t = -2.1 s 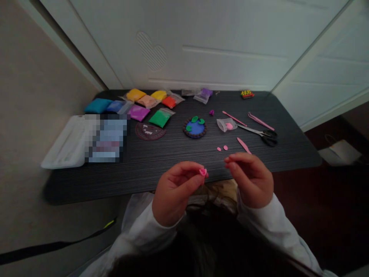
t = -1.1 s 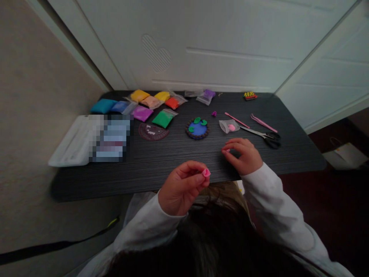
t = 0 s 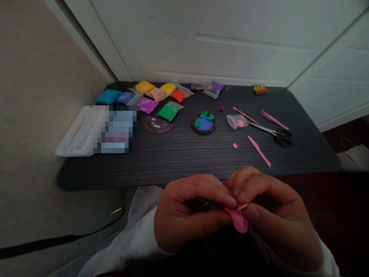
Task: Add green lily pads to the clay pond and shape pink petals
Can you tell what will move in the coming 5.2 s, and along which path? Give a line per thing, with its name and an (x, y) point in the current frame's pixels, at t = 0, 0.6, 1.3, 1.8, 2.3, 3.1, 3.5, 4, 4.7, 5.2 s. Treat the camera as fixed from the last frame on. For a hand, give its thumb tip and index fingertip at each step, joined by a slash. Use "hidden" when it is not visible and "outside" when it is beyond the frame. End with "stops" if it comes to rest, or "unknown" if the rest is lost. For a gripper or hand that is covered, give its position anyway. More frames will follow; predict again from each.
pink clay flower: (239, 222) (235, 206) (223, 179) (224, 180) (227, 185) (226, 188) (217, 173) (217, 172) (224, 185) (227, 191)
pink clay petal: (243, 207) (238, 198) hidden hidden hidden hidden hidden hidden hidden hidden
pink clay petal: (235, 145) (235, 145) (235, 145) (235, 145) (235, 145) (235, 145) (235, 145) (238, 146) (244, 172) (239, 175)
left hand: (232, 219)/(242, 208) (230, 206)/(237, 198) (221, 182)/(223, 176) (222, 183)/(224, 179) (224, 187)/(224, 183) (224, 190)/(225, 187) (215, 178)/(213, 170) (213, 175)/(211, 169) (223, 187)/(220, 181) (225, 191)/(221, 181)
right hand: (242, 212)/(243, 208) (241, 202)/(241, 199) (234, 182)/(228, 177) (229, 185)/(230, 180) (229, 189)/(229, 185) (228, 193)/(228, 187) (245, 146)/(241, 142) (238, 146)/(236, 146) (236, 176)/(239, 170) (230, 180)/(234, 175)

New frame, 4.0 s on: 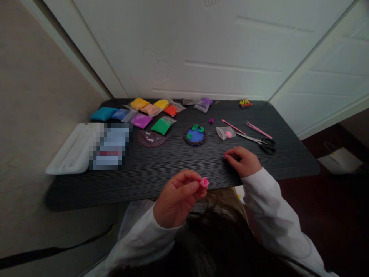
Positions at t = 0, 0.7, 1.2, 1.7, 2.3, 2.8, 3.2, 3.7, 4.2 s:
pink clay flower: (204, 182) (208, 194) (212, 199) (209, 189) (208, 181) (208, 178) (211, 182) stops
pink clay petal: (225, 156) (216, 182) (214, 185) (213, 182) hidden hidden hidden hidden hidden
left hand: (201, 185)/(199, 180) (207, 196)/(204, 190) (210, 200)/(206, 191) (206, 188)/(206, 184) (203, 183)/(206, 180) (204, 181)/(208, 178) (206, 183)/(211, 181) (207, 184)/(210, 181) (206, 183)/(205, 181)
right hand: (226, 156)/(225, 156) (218, 185)/(219, 180) (213, 189)/(216, 184) (217, 185)/(216, 180) (215, 183)/(213, 179) (216, 180)/(214, 179) (214, 187)/(212, 174) (213, 188)/(212, 181) (212, 188)/(211, 184)

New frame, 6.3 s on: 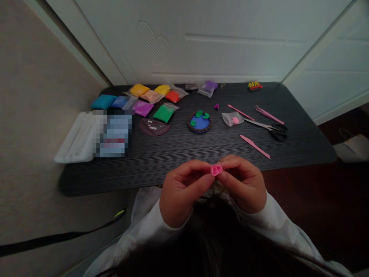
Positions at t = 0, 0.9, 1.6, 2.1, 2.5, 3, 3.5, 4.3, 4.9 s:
pink clay flower: (216, 170) (213, 163) (211, 162) (208, 166) (205, 167) stops
left hand: (212, 177)/(213, 171) (211, 172)/(205, 166) (212, 171)/(206, 164) (209, 175)/(201, 156) (208, 172)/(199, 150) (211, 172)/(202, 152) (211, 172)/(203, 153) (211, 173)/(203, 152) (210, 174)/(201, 151)
right hand: (218, 177)/(219, 170) (213, 173)/(213, 164) (216, 170)/(215, 167) (216, 173)/(212, 166) (214, 177)/(210, 165) (215, 177)/(209, 170) stops

